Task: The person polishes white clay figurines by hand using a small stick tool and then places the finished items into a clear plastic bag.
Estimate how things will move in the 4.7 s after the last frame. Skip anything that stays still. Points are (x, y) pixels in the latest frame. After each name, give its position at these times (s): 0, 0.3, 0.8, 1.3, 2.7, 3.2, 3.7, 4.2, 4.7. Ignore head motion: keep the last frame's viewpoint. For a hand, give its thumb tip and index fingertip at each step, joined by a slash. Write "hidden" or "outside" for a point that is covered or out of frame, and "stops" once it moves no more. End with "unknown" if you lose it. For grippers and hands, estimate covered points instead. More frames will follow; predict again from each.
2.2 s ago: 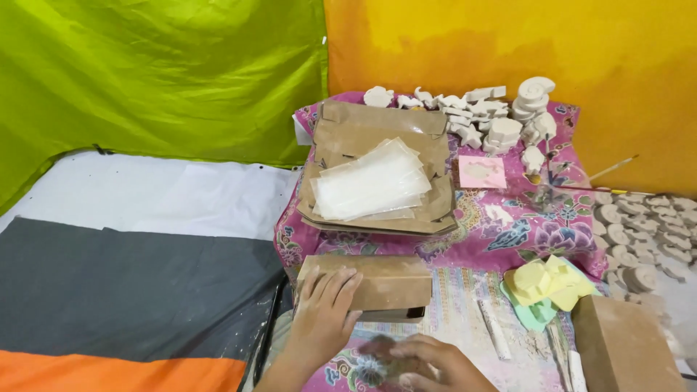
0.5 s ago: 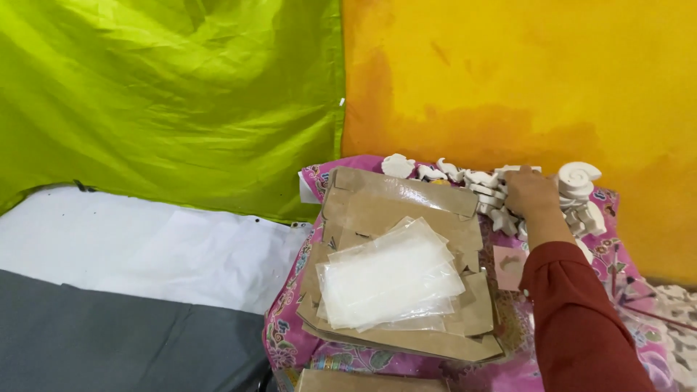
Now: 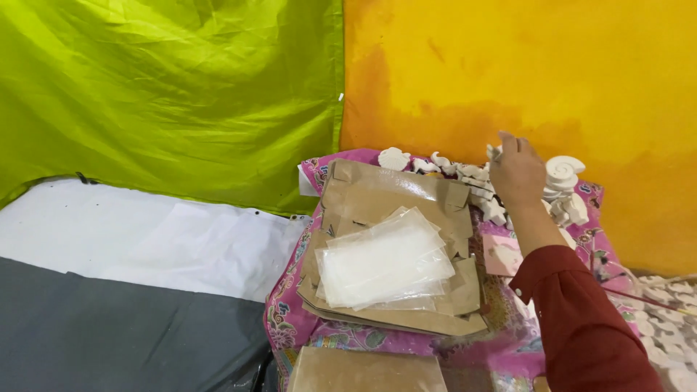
small white clay figurine: (495, 152) (499, 266) outside outside outside outside outside outside outside
right hand: (500, 157)/(504, 133) (481, 291)/(518, 226) outside outside outside outside outside outside outside

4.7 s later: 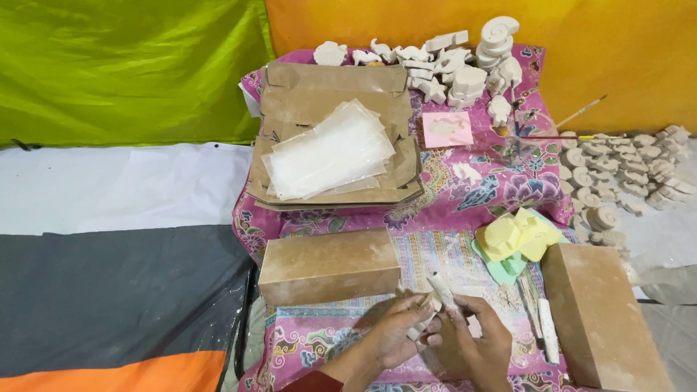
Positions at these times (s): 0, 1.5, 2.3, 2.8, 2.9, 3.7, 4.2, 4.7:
white sanding stick tool: (448, 299) (444, 303) (458, 291) (456, 292) (450, 294) (455, 289) (456, 288) (451, 291)
left hand: (430, 307)/(443, 300) (422, 292)/(438, 316) (423, 297)/(440, 307) (426, 302)/(441, 305) (426, 303)/(441, 308) (431, 305)/(444, 313) (429, 311)/(442, 297) (446, 320)/(446, 303)

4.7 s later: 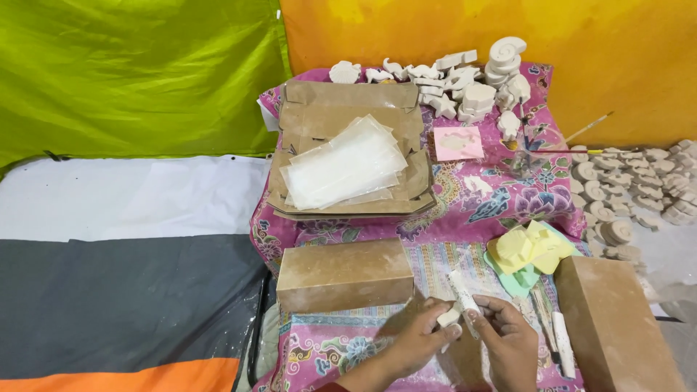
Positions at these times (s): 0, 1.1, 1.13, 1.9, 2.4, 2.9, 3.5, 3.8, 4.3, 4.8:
white sanding stick tool: (465, 298) (455, 306) (454, 307) (463, 305) (450, 304) (461, 297) (463, 303) (465, 303) (463, 303) (459, 304)
left hand: (460, 327)/(460, 311) (443, 325)/(445, 311) (445, 325)/(445, 311) (448, 325)/(444, 307) (447, 321)/(443, 310) (447, 321)/(440, 308) (441, 322)/(443, 308) (441, 322)/(447, 309) (443, 324)/(443, 304) (447, 325)/(445, 306)
right hand: (472, 318)/(474, 302) (458, 331)/(464, 310) (460, 330)/(465, 310) (468, 326)/(473, 308) (453, 327)/(460, 307) (464, 322)/(473, 303) (469, 320)/(472, 304) (472, 322)/(475, 306) (472, 325)/(474, 304) (465, 326)/(470, 306)

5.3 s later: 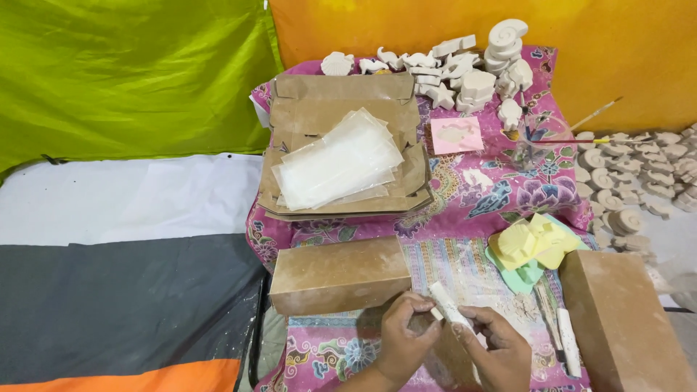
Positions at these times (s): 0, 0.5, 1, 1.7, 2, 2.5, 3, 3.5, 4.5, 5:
white sanding stick tool: (451, 309) (456, 305) (441, 315) (455, 308) (455, 306) (458, 304) (463, 302) (454, 304) (456, 307) (471, 305)
right hand: (457, 334)/(461, 313) (462, 329)/(467, 308) (447, 341)/(452, 318) (460, 329)/(464, 309) (460, 331)/(466, 310) (459, 327)/(466, 307) (465, 326)/(474, 305) (460, 326)/(463, 308) (462, 329)/(466, 308) (476, 328)/(480, 309)

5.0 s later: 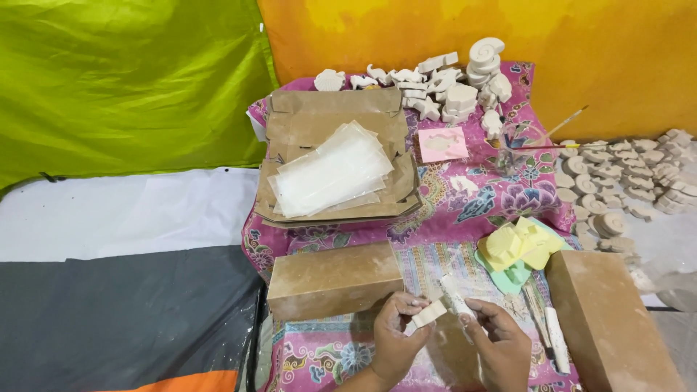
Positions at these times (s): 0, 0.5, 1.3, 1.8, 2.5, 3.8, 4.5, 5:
white sanding stick tool: (458, 302) (477, 301) (447, 312) (446, 312) (446, 316) (448, 317) (464, 322) (456, 327)
left hand: (431, 326)/(416, 316) (430, 323)/(419, 301) (435, 331)/(427, 323) stops
right hand: (464, 324)/(467, 305) (480, 317)/(480, 291) (452, 337)/(453, 314) (458, 334)/(454, 316) (455, 338)/(456, 333) (458, 337)/(458, 336) (486, 345)/(483, 321) (462, 349)/(466, 341)

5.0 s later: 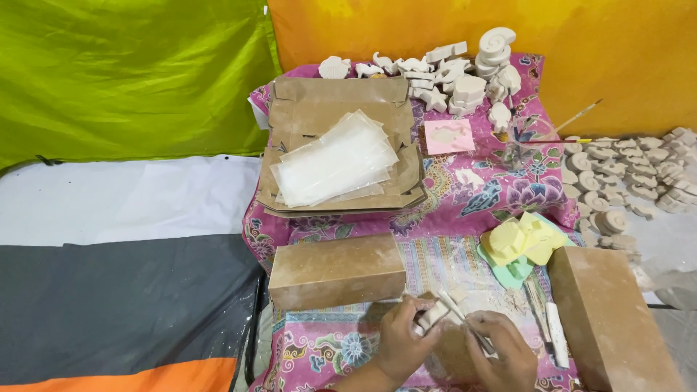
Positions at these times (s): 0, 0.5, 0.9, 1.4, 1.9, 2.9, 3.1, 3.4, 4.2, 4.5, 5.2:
white sanding stick tool: (461, 317) (453, 306) (455, 305) (454, 302) (453, 303) (489, 327) (471, 307) (470, 296) (481, 288) (475, 283) (471, 293)
right hand: (466, 338)/(470, 330) (461, 324)/(460, 313) (463, 328)/(461, 318) (461, 326)/(460, 319) (463, 328)/(461, 323) (503, 352)/(506, 345) (482, 329)/(486, 313) (479, 319)/(480, 302) (493, 309)/(493, 294) (488, 299)/(487, 286) (484, 311)/(482, 297)

